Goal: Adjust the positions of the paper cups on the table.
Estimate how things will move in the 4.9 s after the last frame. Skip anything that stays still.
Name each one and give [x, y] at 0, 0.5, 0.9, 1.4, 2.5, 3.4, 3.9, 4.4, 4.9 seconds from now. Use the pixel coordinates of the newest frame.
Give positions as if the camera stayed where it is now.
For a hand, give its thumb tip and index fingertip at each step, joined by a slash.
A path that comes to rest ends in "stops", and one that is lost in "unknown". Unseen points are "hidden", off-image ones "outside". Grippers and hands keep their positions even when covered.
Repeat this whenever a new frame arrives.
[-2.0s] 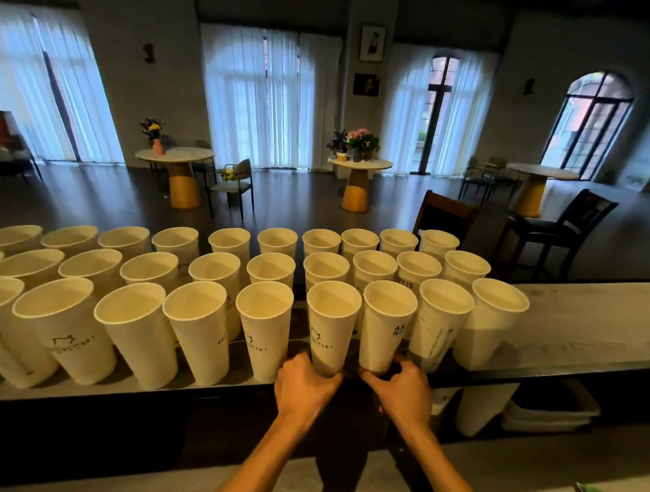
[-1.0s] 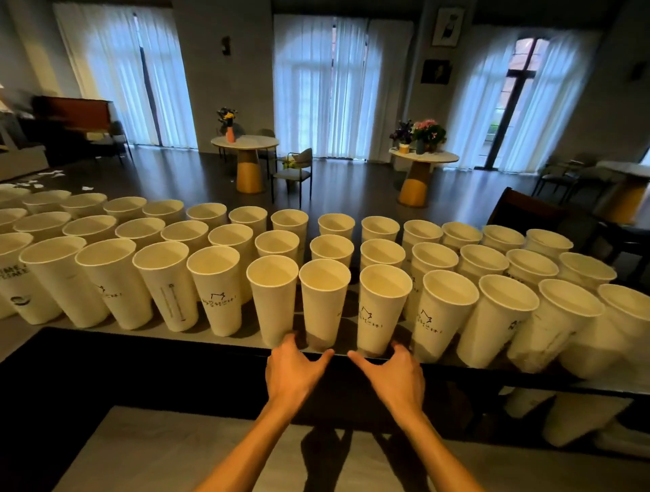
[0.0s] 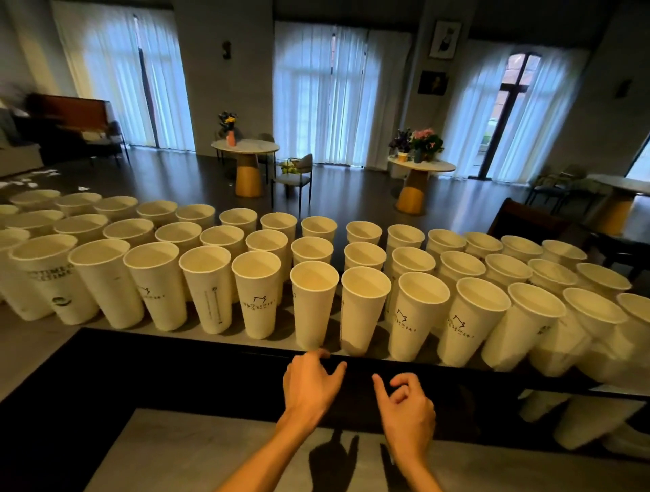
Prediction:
paper cup with vertical line print: [15, 276] [15, 276] [15, 276] [15, 276] [15, 276] [15, 276] [15, 276] [15, 276] [3, 270]
paper cup with bold lettering: [313, 303] [313, 303] [311, 301] [283, 302] stops
left hand: [344, 358]/[327, 346] [267, 328]/[243, 312] [268, 334]/[249, 316] [256, 339]/[236, 322] [170, 319]/[155, 315] [147, 336]/[135, 315] [46, 327]/[43, 320] [6, 327]/outside [29, 316]/[16, 293]
right hand: [375, 380]/[390, 384] [283, 340]/[333, 335] [288, 341]/[315, 340] [286, 349]/[313, 348] [192, 327]/[216, 321] [178, 340]/[228, 322] [174, 339]/[215, 339] [161, 341]/[188, 345] [78, 360]/[86, 369]

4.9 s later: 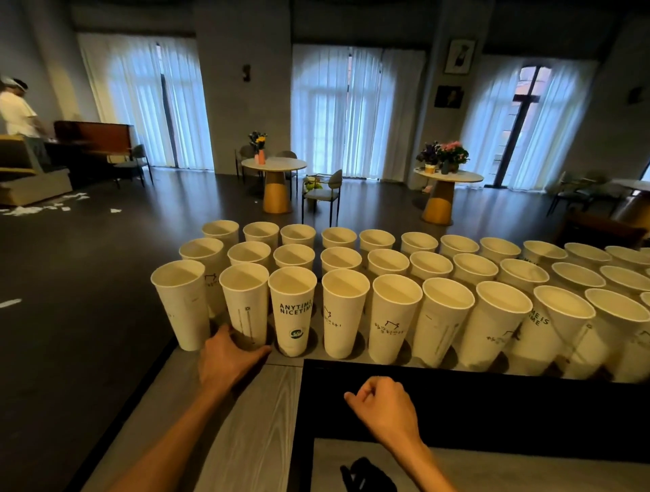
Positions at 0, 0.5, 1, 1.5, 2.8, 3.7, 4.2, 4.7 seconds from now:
paper cup with vertical line print: [247, 305] [241, 305] [240, 305] [239, 306] [371, 318] hidden hidden hidden
paper cup with ANYTIME NICETIME print: [292, 310] [292, 310] [291, 309] [287, 311] [396, 319] hidden hidden hidden
left hand: [274, 350]/[239, 326] [265, 351]/[238, 330] [266, 354]/[242, 336] [262, 355]/[240, 338] [496, 355]/[498, 354] [600, 263]/[592, 259] [570, 263]/[568, 256] [562, 262]/[561, 259]
right hand: [346, 394]/[357, 404] [278, 364]/[303, 344] [270, 352]/[296, 336] [270, 360]/[289, 340] [508, 392]/[505, 386] outside [626, 265]/[632, 264] [615, 265]/[617, 262]

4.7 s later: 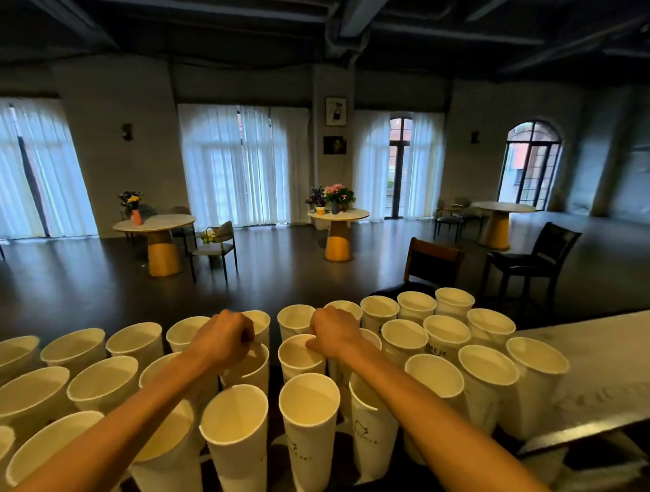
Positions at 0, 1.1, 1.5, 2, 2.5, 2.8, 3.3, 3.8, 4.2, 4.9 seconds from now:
paper cup with bold lettering: outside outside outside outside outside outside outside outside outside [137, 484]
paper cup with bold lettering: [374, 428] [374, 428] [374, 428] [374, 428] [464, 412] [455, 423] [445, 418] [434, 409] [434, 409] hidden
paper cup with vertical line print: [432, 391] [432, 391] [432, 391] [432, 391] [432, 391] [432, 391] [514, 413] [490, 405] [490, 405] hidden
left hand: [249, 340]/[254, 335] [379, 338]/[374, 333] [414, 343]/[417, 333] [411, 349]/[413, 342] [475, 379]/[457, 367] [455, 404]/[454, 393] [446, 398]/[447, 388] [429, 356]/[420, 348] [222, 392]/[223, 387] [126, 475]/[154, 434]
right hand: [304, 333]/[313, 327] [434, 324]/[436, 323] [457, 319]/[459, 320] [452, 317]/[462, 317] [470, 323]/[481, 327] [480, 339]/[488, 343] [478, 391]/[485, 390] [430, 340]/[433, 342] [258, 362]/[260, 360] [183, 352]/[197, 347]

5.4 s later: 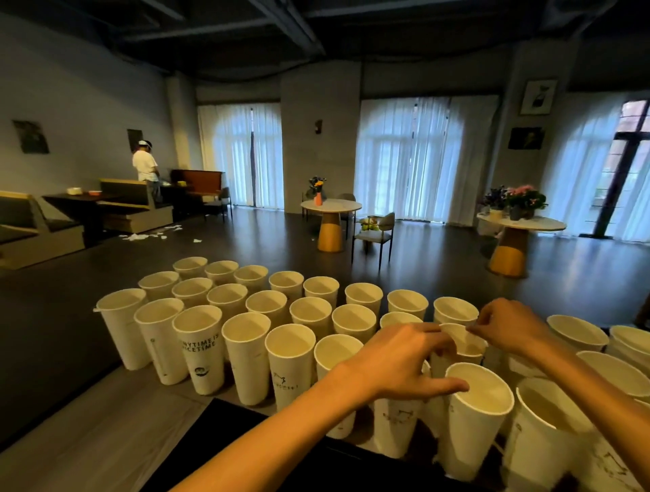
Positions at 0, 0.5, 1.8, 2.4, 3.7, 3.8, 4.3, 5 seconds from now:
left hand: [469, 379]/[454, 345] [352, 352]/[343, 338] [120, 356]/[103, 323] [145, 365]/[131, 336] [155, 284]/[158, 264] [157, 289]/[160, 264] [163, 289]/[168, 263] [165, 291]/[166, 267]
right hand: [466, 326]/[478, 334] [363, 310]/[370, 307] [120, 376]/[156, 371] [140, 374]/[177, 364] [195, 270]/[201, 277] [198, 270]/[206, 277] [199, 277]/[213, 269] [205, 279]/[218, 269]

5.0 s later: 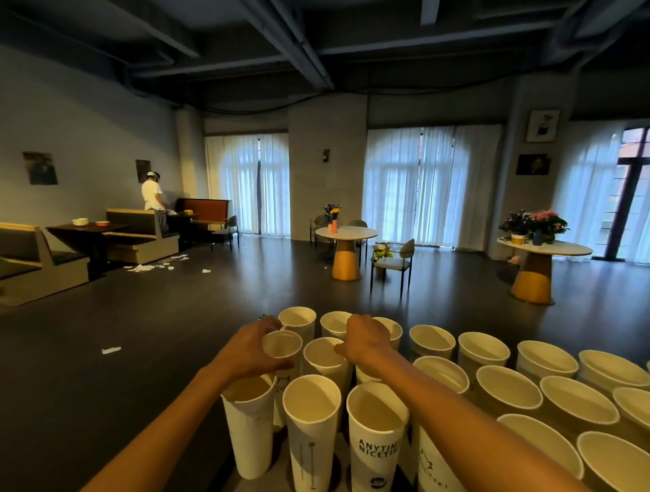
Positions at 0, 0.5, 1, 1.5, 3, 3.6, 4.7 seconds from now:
left hand: [296, 361]/[285, 326] [359, 355]/[354, 349] [389, 371]/[386, 365] [482, 437]/[470, 422] [582, 477]/[567, 448] outside outside
right hand: [337, 341]/[346, 326] [385, 347]/[395, 327] [390, 342]/[405, 332] [447, 365]/[454, 349] [499, 364]/[517, 376] [596, 385]/[609, 390] [613, 388]/[621, 392]

